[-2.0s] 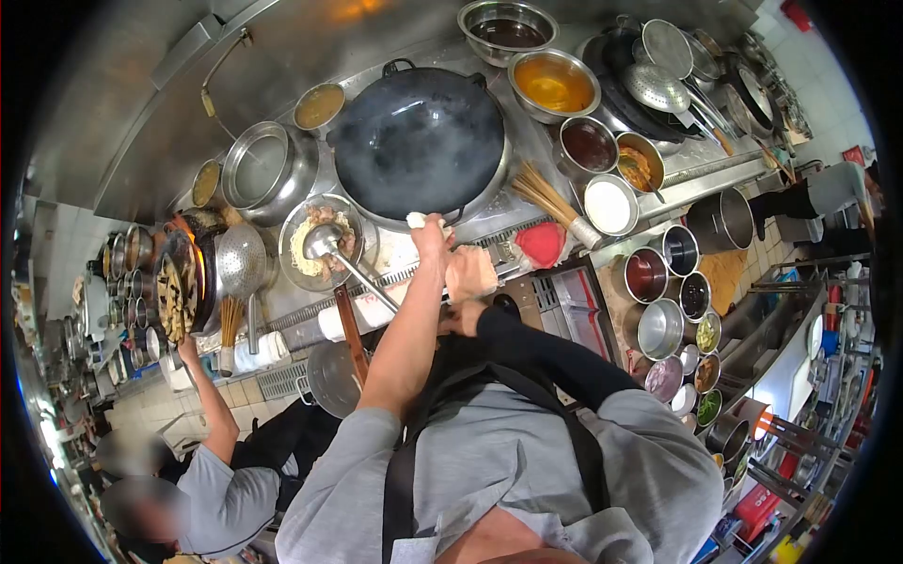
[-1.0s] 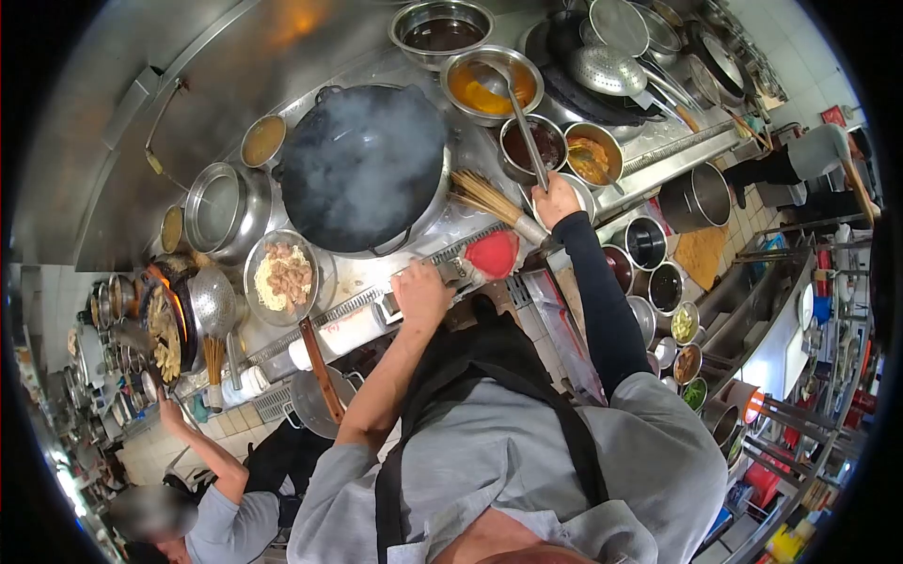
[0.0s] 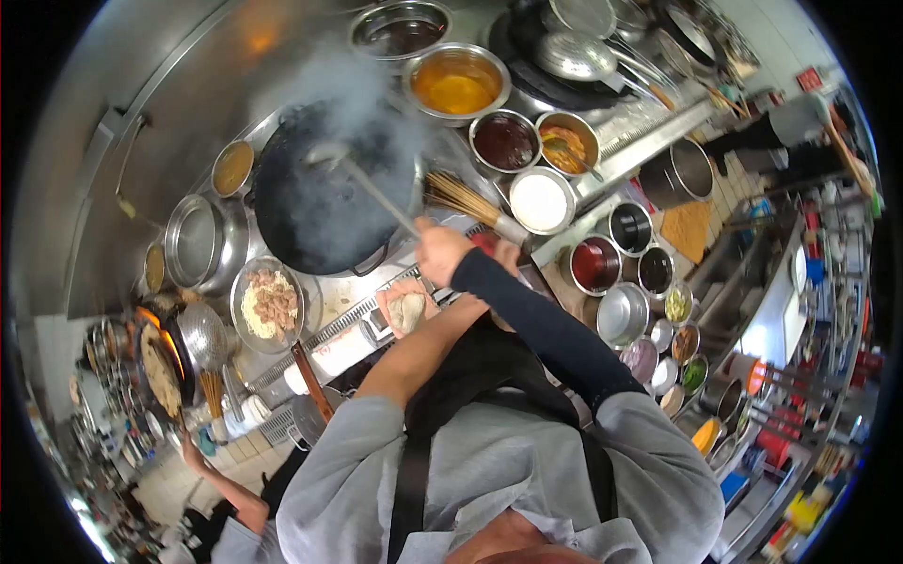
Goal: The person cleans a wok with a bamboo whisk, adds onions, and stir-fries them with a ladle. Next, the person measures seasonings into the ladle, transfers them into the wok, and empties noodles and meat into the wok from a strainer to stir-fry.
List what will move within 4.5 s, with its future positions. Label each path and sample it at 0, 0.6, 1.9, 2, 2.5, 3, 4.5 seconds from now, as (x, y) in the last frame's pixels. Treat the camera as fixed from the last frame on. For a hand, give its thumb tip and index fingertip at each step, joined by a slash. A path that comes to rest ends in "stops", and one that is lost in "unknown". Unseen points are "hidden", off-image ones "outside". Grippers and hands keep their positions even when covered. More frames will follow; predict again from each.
long steel ladle with wooden grip: (370, 190) (424, 220) (424, 220) (424, 220) (342, 233) (300, 257) (382, 233)
handful of chopped red onion: hidden hidden (628, 362) (632, 368) (540, 284) (325, 201) (335, 217)
left hand: (514, 266)/(513, 254) (498, 265)/(492, 267) (478, 258)/(476, 261) (472, 259)/(481, 258) (379, 253)/(389, 255) (312, 281)/(324, 280) (373, 279)/(373, 275)
right hand: (417, 263)/(424, 236) (585, 344)/(586, 341) (631, 363)/(634, 356) (639, 365)/(641, 357) (535, 285)/(535, 261) (332, 187)/(342, 146) (428, 262)/(431, 253)

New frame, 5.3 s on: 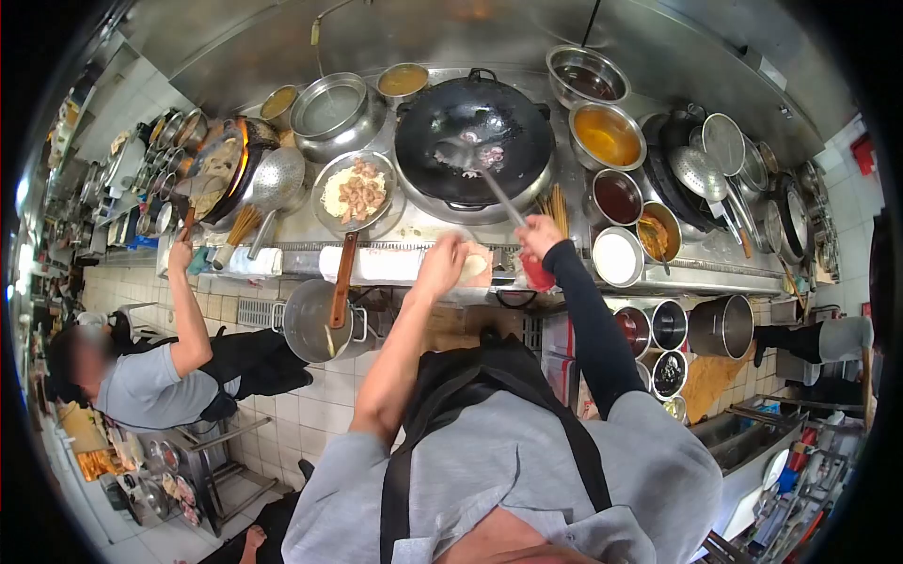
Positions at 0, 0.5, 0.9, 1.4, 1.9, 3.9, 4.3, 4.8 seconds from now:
long steel ladle with wooden grip: (492, 188) (497, 196) (522, 163) (495, 178) (471, 193) (353, 336) (341, 341) (354, 270)
left hand: (462, 252)/(457, 243) (364, 449)/(366, 453) (358, 434)/(355, 435) (342, 355)/(345, 356) (338, 295)/(348, 293) (353, 465)/(356, 467) (351, 445)/(355, 449) (343, 412)/(344, 414)
right hand: (516, 228)/(518, 230) (516, 257)/(521, 251) (514, 210)/(519, 214) (499, 218)/(499, 222) (497, 242)/(499, 241) (346, 352)/(350, 355) (350, 362)/(348, 369) (386, 324)/(370, 331)

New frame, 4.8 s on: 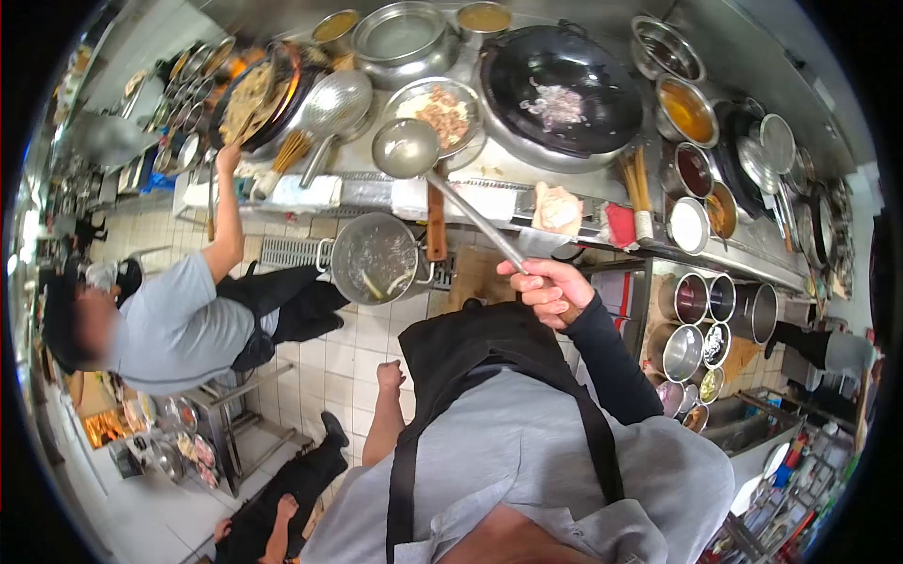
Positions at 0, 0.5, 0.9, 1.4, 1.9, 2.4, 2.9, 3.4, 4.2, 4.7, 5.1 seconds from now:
long steel ladle with wooden grip: (459, 202) (618, 138) (564, 124) (399, 275) (407, 272) (394, 266) (511, 179) (664, 140) (732, 264) (723, 329) (734, 334)
left hand: (398, 360)/(398, 362) (409, 362)/(409, 365) (399, 352)/(397, 355) (395, 379)/(395, 382) (402, 411)/(404, 414) (396, 362)/(390, 364) (376, 267)/(372, 265) (566, 154)/(570, 146) (579, 156)/(580, 153) stops
right hand: (530, 262)/(506, 270) (616, 191)/(615, 192) (577, 218)/(560, 208) (430, 312)/(436, 313) (415, 290)/(423, 293) (443, 305)/(440, 308) (577, 259)/(552, 258) (665, 207)/(663, 206) (681, 302)/(683, 295) (692, 348)/(685, 352) (706, 360)/(701, 359)

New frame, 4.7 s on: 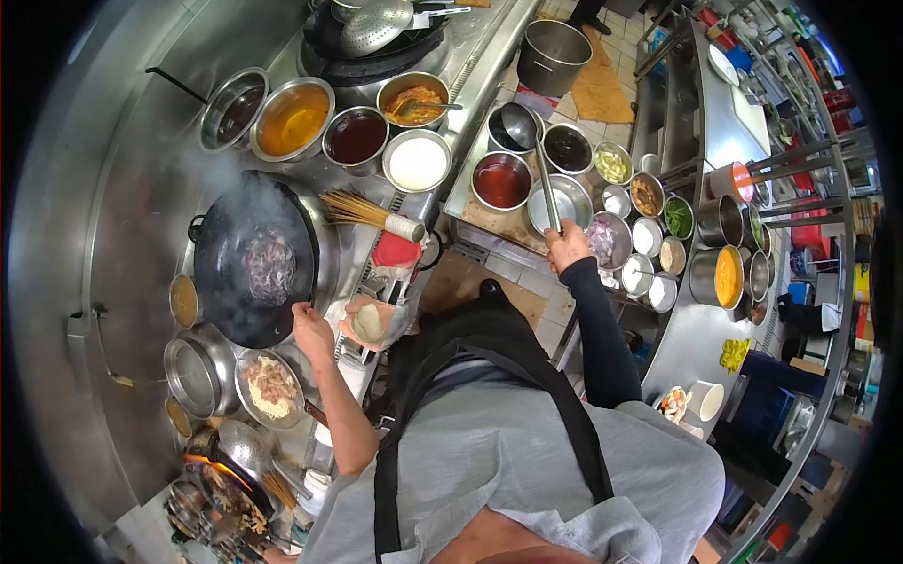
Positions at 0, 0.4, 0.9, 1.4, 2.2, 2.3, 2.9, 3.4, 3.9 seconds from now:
long steel ladle with wooden grip: (542, 172) (551, 168) (564, 172) (560, 181) (294, 273) (288, 270) (581, 187) (599, 195) (481, 189)
right hand: (547, 230)/(549, 236) (566, 226)/(562, 228) (579, 236)/(574, 236) (569, 239)/(565, 238) (356, 319)/(352, 310) (345, 319)/(340, 314) (584, 277)/(580, 266) (605, 266)/(598, 260) (533, 300)/(522, 283)

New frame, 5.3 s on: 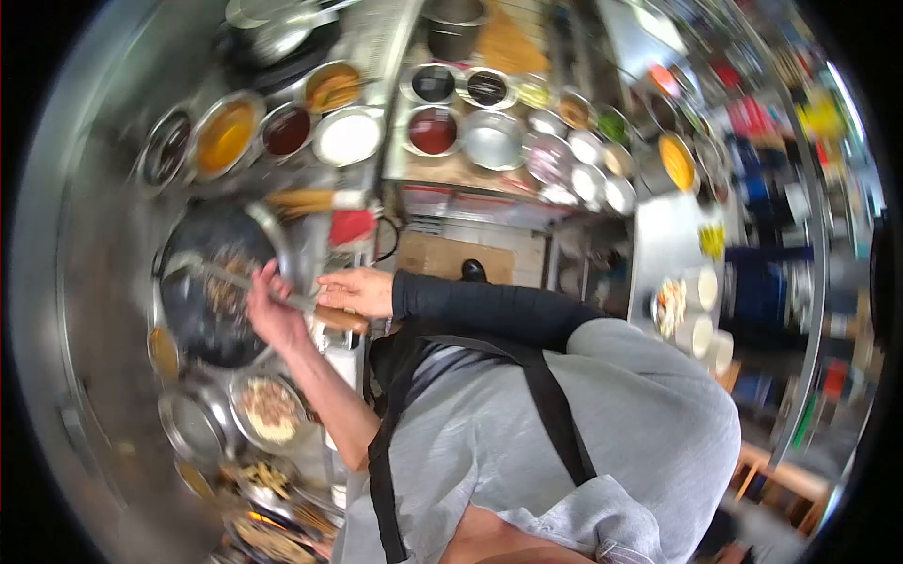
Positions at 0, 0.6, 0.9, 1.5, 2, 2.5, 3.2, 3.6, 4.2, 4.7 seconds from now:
long steel ladle with wooden grip: (247, 285) (393, 213) (518, 211) (559, 208) (586, 207) (574, 200) (585, 193) (564, 195) (593, 183) (588, 225)
small metal seasoning spoon: hidden (602, 178) (614, 189) (601, 190) (641, 171) (621, 162) (614, 148) (596, 152) (615, 170) (632, 188)
left hand: (259, 279)/(260, 270) (380, 245)/(388, 241) (502, 239)/(502, 235) (556, 226)/(549, 228) (582, 224)/(574, 225) (573, 218)/(565, 221) (583, 207)/(576, 209) (564, 215)/(556, 217) (586, 197)/(579, 197) (570, 235)/(563, 231)
right hand: (332, 299)/(329, 286) (612, 172)/(613, 172) (621, 194)/(616, 193) (611, 199)/(606, 196) (646, 182)/(643, 180) (629, 172)/(623, 169) (619, 160)/(615, 157) (603, 159)/(597, 157) (614, 182)/(616, 182) (844, 289)/(844, 293)

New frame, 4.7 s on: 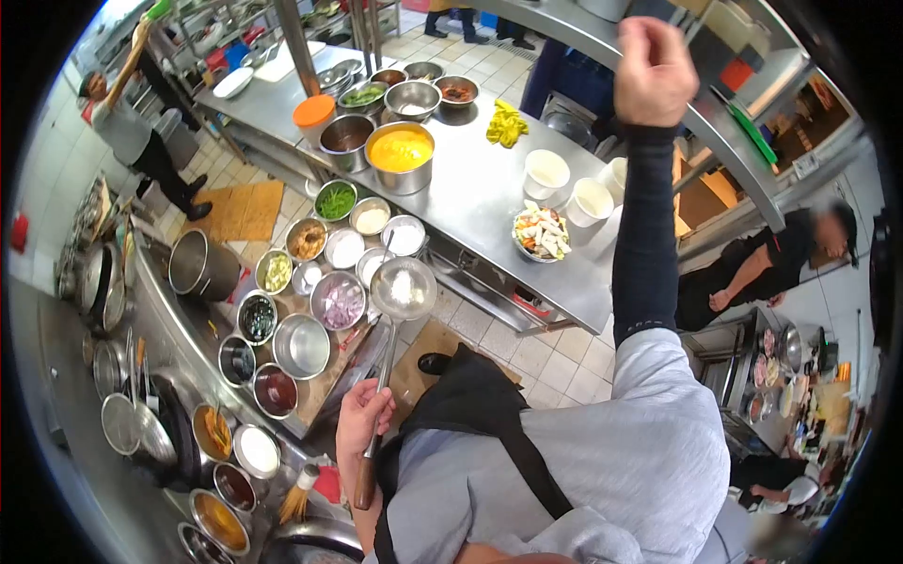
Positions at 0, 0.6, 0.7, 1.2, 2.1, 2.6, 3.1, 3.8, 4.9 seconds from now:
long steel ladle with wooden grip: (388, 357) (393, 361) (392, 364) (401, 358) (421, 353) (422, 341) (421, 321) (331, 405) outside
large black wok: (310, 547) (310, 547) (310, 547) (310, 547) (310, 547) (310, 547) (310, 547) (310, 547) outside
dark sauce squeeze bottle: hidden (705, 111) (651, 179) (494, 317) (528, 309) (511, 327) (738, 91) hidden hidden
left hand: (386, 390)/(384, 384) (393, 394)/(390, 390) (394, 391)/(390, 385) (407, 384)/(400, 377) (425, 382)/(414, 372) (425, 371)/(417, 364) (413, 355)/(410, 347) (352, 440)/(346, 429) outside
right hand: (629, 30)/(635, 30) (713, 91)/(704, 63) (657, 193)/(638, 120) (480, 326)/(491, 304) (514, 317)/(527, 298) (509, 317)/(498, 312) (755, 73)/(740, 51) (402, 183)/(399, 182) (342, 549)/(335, 543)

